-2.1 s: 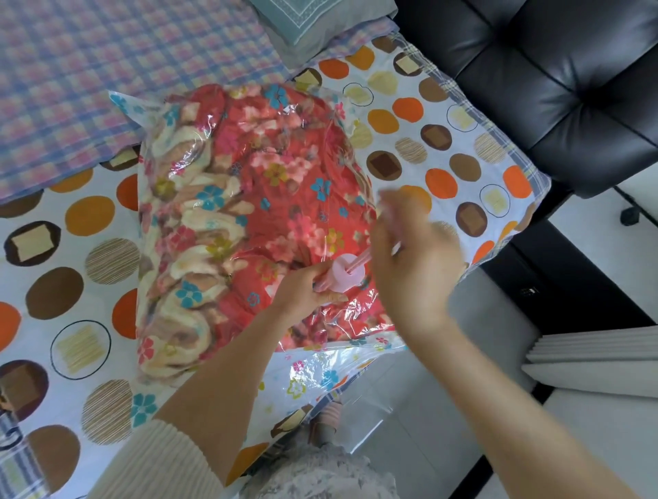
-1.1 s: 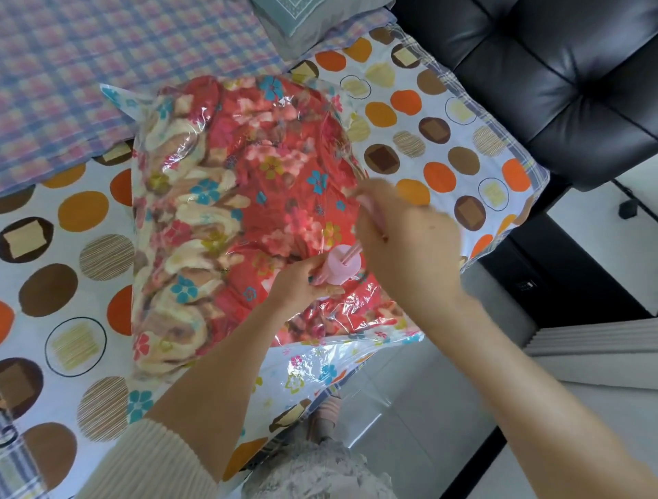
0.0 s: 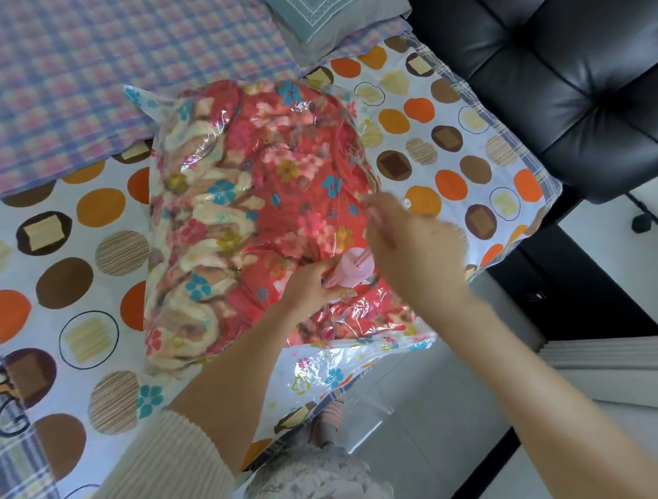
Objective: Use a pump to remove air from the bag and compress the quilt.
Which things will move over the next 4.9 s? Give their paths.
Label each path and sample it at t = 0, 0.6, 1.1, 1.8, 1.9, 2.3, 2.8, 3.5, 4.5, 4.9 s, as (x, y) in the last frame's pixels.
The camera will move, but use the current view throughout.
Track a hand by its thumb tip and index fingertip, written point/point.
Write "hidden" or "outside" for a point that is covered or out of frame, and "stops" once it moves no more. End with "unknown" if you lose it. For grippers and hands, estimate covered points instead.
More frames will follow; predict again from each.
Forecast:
pink hand pump: (355, 265) (344, 273) (349, 270) (343, 275) (357, 266) (342, 271) (340, 277) (359, 267) (353, 265) (353, 265)
left hand: (353, 294)/(345, 266) (352, 296)/(345, 262) (355, 295)/(345, 266) (353, 296)/(344, 269) (355, 295)/(344, 266) (353, 295)/(348, 264) (350, 264)/(358, 277) (347, 267)/(355, 282) stops
right hand: (382, 220)/(377, 216) (368, 245)/(361, 245) (375, 231)/(369, 233) (370, 245)/(365, 240) (385, 218)/(380, 219) (355, 251)/(356, 252) (354, 250)/(357, 250) (400, 220)/(389, 199) (380, 211)/(378, 204) (391, 190)/(388, 181)

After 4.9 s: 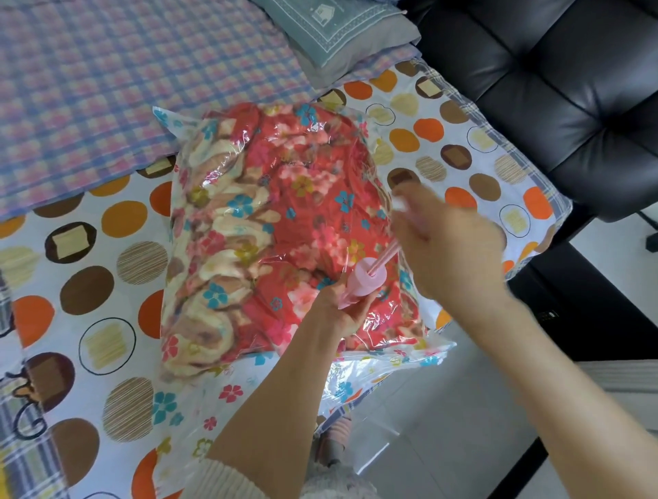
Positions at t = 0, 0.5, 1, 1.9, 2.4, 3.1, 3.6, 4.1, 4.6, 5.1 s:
pink hand pump: (368, 276) (369, 278) (358, 288) (373, 276) (374, 277) (372, 279) (357, 287) (367, 277) (374, 271) (352, 284)
left hand: (361, 276)/(366, 292) (360, 278)/(365, 294) (360, 278)/(370, 292) (359, 274)/(363, 291) (362, 277)/(366, 292) (357, 274)/(367, 291) (355, 279)/(366, 295) (357, 277)/(365, 292) (359, 272)/(366, 291) (296, 309)/(269, 272)
right hand: (407, 205)/(404, 196) (402, 228)/(394, 210) (374, 249)/(373, 240) (418, 189)/(413, 180) (401, 235)/(404, 220) (426, 214)/(422, 201) (374, 255)/(375, 244) (387, 236)/(391, 235) (426, 195)/(428, 200) (371, 253)/(381, 262)

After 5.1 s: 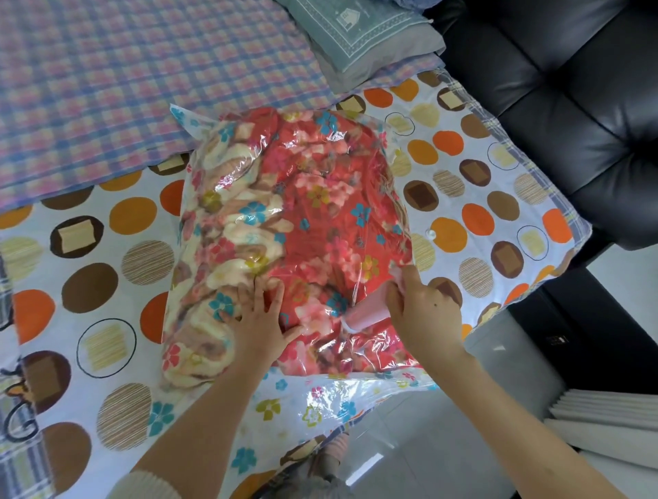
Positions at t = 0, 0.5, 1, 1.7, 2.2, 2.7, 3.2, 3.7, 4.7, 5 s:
pink hand pump: (370, 310) (371, 307) (387, 297) (390, 298) (377, 305) (393, 296) (373, 302) (390, 293) (377, 298) (367, 303)
left hand: (305, 325)/(279, 283) (371, 328)/(354, 282) (379, 319)/(367, 295) (381, 317)/(368, 292) (389, 319)/(375, 297) (384, 316)/(370, 293) (385, 319)/(380, 290) (387, 316)/(376, 288) (384, 317)/(371, 291) (375, 318)/(371, 295)
right hand: (393, 279)/(402, 287) (393, 274)/(405, 287) (424, 252)/(416, 228) (446, 253)/(428, 240) (418, 275)/(405, 273) (451, 236)/(442, 227) (397, 272)/(394, 258) (439, 229)/(436, 213) (399, 261)/(396, 242) (393, 280)/(390, 270)

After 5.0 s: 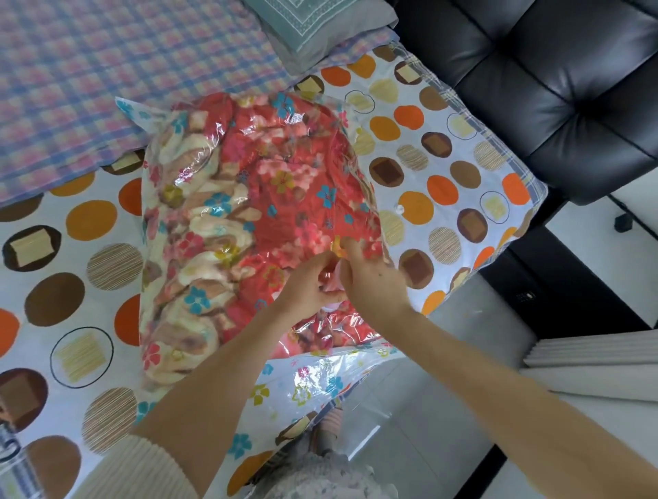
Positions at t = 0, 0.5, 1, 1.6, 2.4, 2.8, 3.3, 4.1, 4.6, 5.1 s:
pink hand pump: (335, 278) (350, 272) (353, 271) (354, 271) (360, 269) (357, 272) (342, 283) (340, 285) (357, 276) (352, 272)
right hand: (356, 252)/(353, 243) (377, 227)/(374, 215) (398, 214)/(397, 196) (377, 221)/(378, 197) (422, 188)/(415, 173) (417, 199)/(407, 183) (368, 260)/(369, 242) (368, 269)/(375, 255) (404, 223)/(394, 212) (384, 229)/(378, 219)

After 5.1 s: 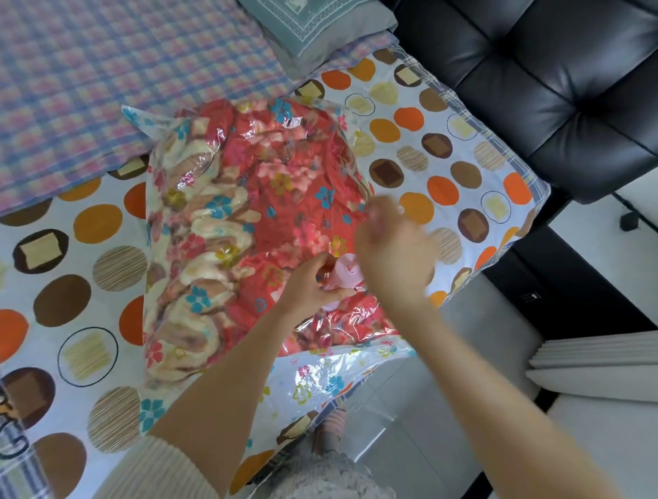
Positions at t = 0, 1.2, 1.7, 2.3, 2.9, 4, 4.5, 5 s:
pink hand pump: (347, 271) (332, 282) (345, 268) (332, 282) (348, 274) (345, 271) (329, 280) (335, 277)
right hand: (376, 227)/(371, 217) (344, 249)/(342, 243) (361, 214)/(359, 209) (352, 257)/(347, 254) (400, 204)/(384, 195) (383, 206)/(373, 190) (350, 249)/(347, 237) (354, 249)/(358, 237)

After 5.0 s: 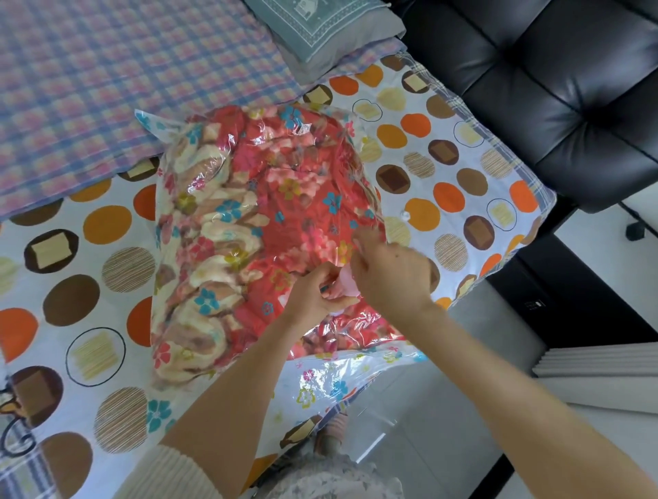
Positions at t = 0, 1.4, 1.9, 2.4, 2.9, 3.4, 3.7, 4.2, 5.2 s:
pink hand pump: (344, 284) (339, 296) (338, 293) (354, 286) (341, 296) (356, 282) (356, 283) (360, 281) (351, 290)
left hand: (351, 303)/(343, 282) (296, 308)/(283, 284) (276, 312)/(244, 285) (358, 309)/(352, 278) (350, 309)/(347, 288) (361, 302)/(355, 275) (361, 303)/(354, 273) (366, 302)/(360, 272) (364, 307)/(362, 275)
right hand: (365, 257)/(369, 246) (365, 270)/(356, 262) (358, 268)/(350, 259) (396, 214)/(385, 209) (354, 274)/(349, 252) (381, 239)/(385, 217) (393, 263)/(388, 243) (376, 238)/(387, 231) (368, 291)/(375, 266)

